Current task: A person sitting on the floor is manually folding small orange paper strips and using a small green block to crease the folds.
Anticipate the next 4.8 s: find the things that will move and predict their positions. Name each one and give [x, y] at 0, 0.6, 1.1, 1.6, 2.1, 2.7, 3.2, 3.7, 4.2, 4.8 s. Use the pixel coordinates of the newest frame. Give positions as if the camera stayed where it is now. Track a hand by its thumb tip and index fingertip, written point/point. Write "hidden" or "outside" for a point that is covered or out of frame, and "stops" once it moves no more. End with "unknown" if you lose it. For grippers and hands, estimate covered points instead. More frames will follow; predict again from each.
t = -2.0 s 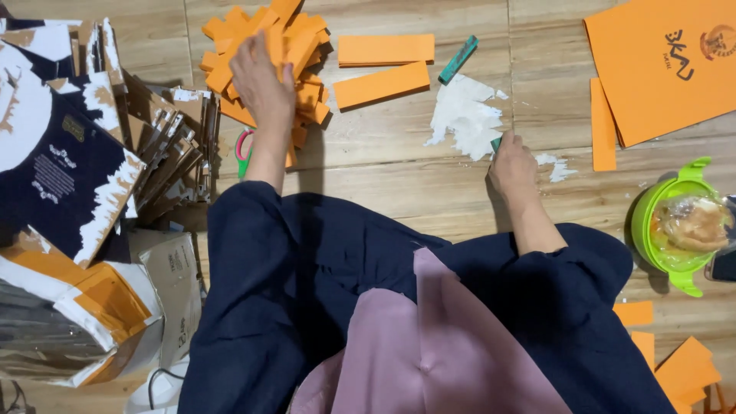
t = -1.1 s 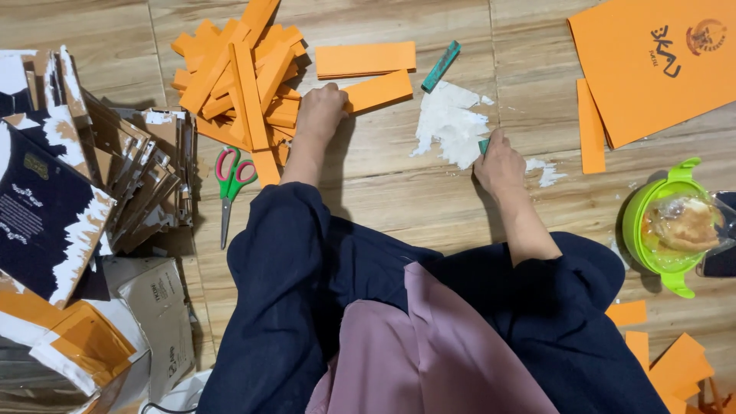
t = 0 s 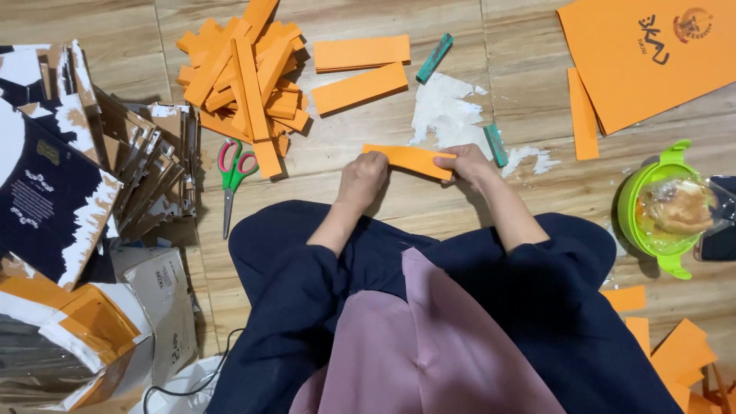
orange paper strip: [409, 160] [400, 161] [404, 161] [395, 165] [396, 168] [400, 167] [407, 168] [408, 166] [399, 164] [397, 167]
left hand: [381, 165]/[381, 166] [367, 164]/[368, 160] [368, 168]/[373, 165] [366, 170]/[367, 166] [384, 177]/[380, 167] [379, 176]/[372, 182] [382, 184]/[378, 186] [377, 182]/[377, 184] [377, 178]/[353, 164] [422, 213]/[411, 167]
right hand: [436, 161]/[438, 157] [427, 164]/[426, 158] [437, 159]/[432, 157] [401, 175]/[413, 144] [410, 166]/[411, 165] [405, 165]/[411, 170] [405, 176]/[410, 176] [408, 172]/[413, 173] [405, 168]/[412, 166] [420, 169]/[421, 165]

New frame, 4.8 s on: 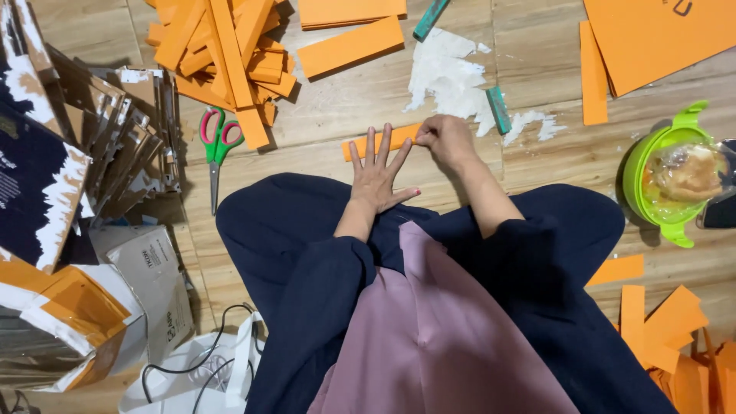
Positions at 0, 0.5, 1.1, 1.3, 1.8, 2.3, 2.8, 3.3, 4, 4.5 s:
small green block: [498, 109] [498, 109] [498, 109] [498, 109] [498, 109] [498, 109] [498, 99] [406, 136] [401, 84] [416, 169]
orange paper strip: [393, 140] [393, 140] [391, 141] [390, 137] [393, 141] [394, 119] [389, 108] stops
left hand: [420, 190]/[409, 140] [418, 187]/[410, 139] [403, 180]/[406, 138] [411, 187]/[378, 141] [363, 155]/[356, 143] [388, 131]/[388, 87] [400, 129]/[394, 88] [400, 150]/[389, 82] [396, 160]/[384, 80] [398, 156]/[389, 77]
right hand: [418, 142]/[420, 138] [431, 138]/[433, 138] [396, 177]/[407, 138] [403, 178]/[430, 135] [417, 158]/[431, 137] [405, 157]/[404, 163] [456, 120]/[483, 99] [410, 136]/[406, 131] [403, 81]/[406, 83] [423, 166]/[419, 162]

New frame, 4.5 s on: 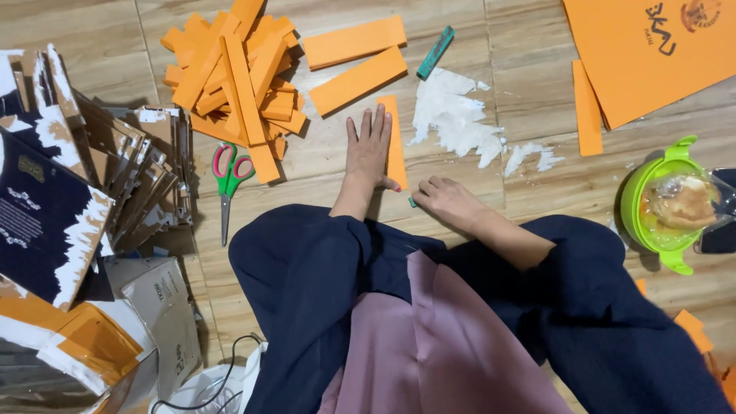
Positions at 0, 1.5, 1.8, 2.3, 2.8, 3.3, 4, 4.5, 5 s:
small green block: [416, 201] [477, 140] [481, 141] [496, 156] stops
orange paper strip: [392, 143] [166, 51] stops
orange paper strip: [358, 82] [361, 84] [359, 75] [391, 154] [399, 152] stops
left hand: [399, 188]/[389, 115] [335, 115]/[333, 104] [328, 99]/[329, 99] [369, 156]/[371, 153] [368, 159]/[364, 167] [372, 170]/[369, 172] [369, 169]/[367, 169] [368, 169]/[364, 169] [372, 171]/[373, 154]
right hand: [423, 199]/[419, 195] [465, 147]/[479, 131] [469, 145]/[483, 127] [402, 149]/[404, 147] [401, 149]/[407, 152] [403, 161]/[408, 163] [405, 161]/[407, 155] stops

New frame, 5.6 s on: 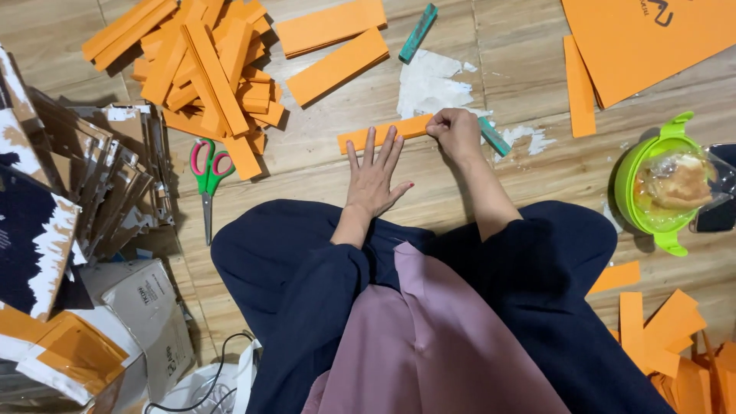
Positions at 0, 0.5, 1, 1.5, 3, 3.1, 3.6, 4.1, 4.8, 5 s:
small green block: [493, 137] [493, 137] [493, 137] [493, 137] [388, 103] [386, 80] [398, 179] [397, 149] [455, 119] [475, 113]
orange paper strip: [390, 132] [389, 132] [388, 134] [377, 127] [385, 136] [384, 137] [384, 136] [385, 136] [353, 111] [249, 55]
left hand: [411, 183]/[402, 138] [410, 181]/[401, 136] [383, 178]/[360, 145] [348, 114]/[353, 87] [395, 179]/[377, 109] [393, 181]/[378, 110] [387, 184]/[379, 109] [388, 185]/[381, 110] [334, 121]/[335, 117] [230, 87]/[230, 55]
right hand: [429, 131]/[430, 128] [425, 131]/[433, 120] [399, 170]/[420, 131] [411, 154]/[410, 148] [397, 104]/[395, 95] [395, 82]/[394, 74] [408, 177]/[404, 174] [406, 151]/[401, 142] [456, 124]/[461, 112] [474, 119]/[480, 105]

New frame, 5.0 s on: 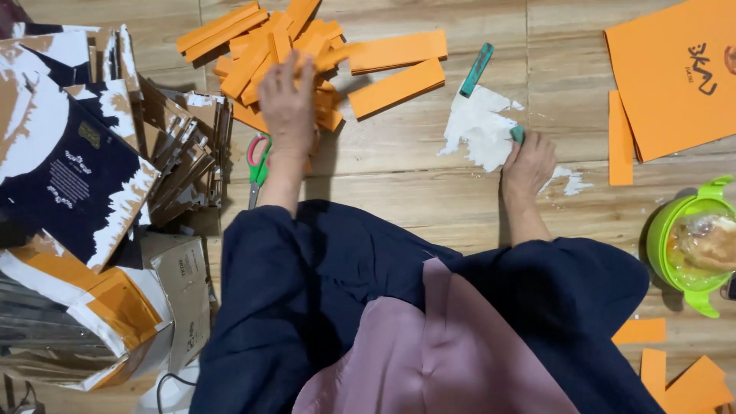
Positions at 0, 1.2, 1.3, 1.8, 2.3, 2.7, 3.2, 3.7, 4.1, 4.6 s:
small green block: [519, 137] [528, 130] [529, 131] [535, 142] stops
orange paper strip: [320, 61] [277, 56] stops
orange paper strip: [397, 89] [396, 78] [397, 73] [414, 155] [427, 158] [427, 151] stops
left hand: [301, 85]/[308, 56] [361, 100]/[361, 102] [358, 95]/[363, 93] [398, 156]/[397, 153] [399, 168]/[396, 170] [398, 161]/[393, 164] [397, 158]/[398, 140] [452, 202]/[448, 157] unknown
right hand: [516, 143]/[524, 131] [520, 138]/[535, 121] [512, 136]/[538, 112] [423, 152]/[425, 150] [429, 165]/[432, 167] [431, 160]/[435, 158] [430, 157]/[433, 154] [468, 156]/[472, 153] [470, 155]/[472, 153] [433, 182]/[454, 145]

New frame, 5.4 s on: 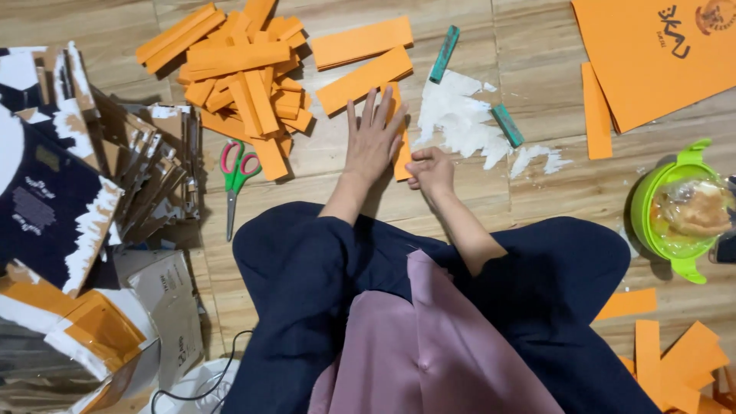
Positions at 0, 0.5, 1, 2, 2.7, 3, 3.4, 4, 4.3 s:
small green block: [507, 125] [499, 114] [415, 146] [425, 188] [417, 170] [411, 96] [479, 116] [515, 108] [507, 106]
orange paper strip: [398, 131] [400, 141] [402, 141] [401, 139] [403, 137] [403, 139] [401, 156] [246, 53] [243, 52]
left hand: [400, 136]/[406, 107] [413, 158]/[408, 116] [410, 180]/[398, 109] [405, 184]/[397, 110] [407, 183]/[398, 107] [406, 183]/[398, 110] [396, 138]/[413, 120] [291, 85]/[291, 47] [340, 100]/[336, 92]
right hand: [408, 165]/[417, 157] [481, 128]/[504, 107] [418, 150]/[418, 147] [429, 184]/[430, 183] [420, 170]/[422, 166] [414, 98]/[415, 96] [479, 125]/[484, 113] [511, 116]/[520, 101] [497, 117]/[508, 100]

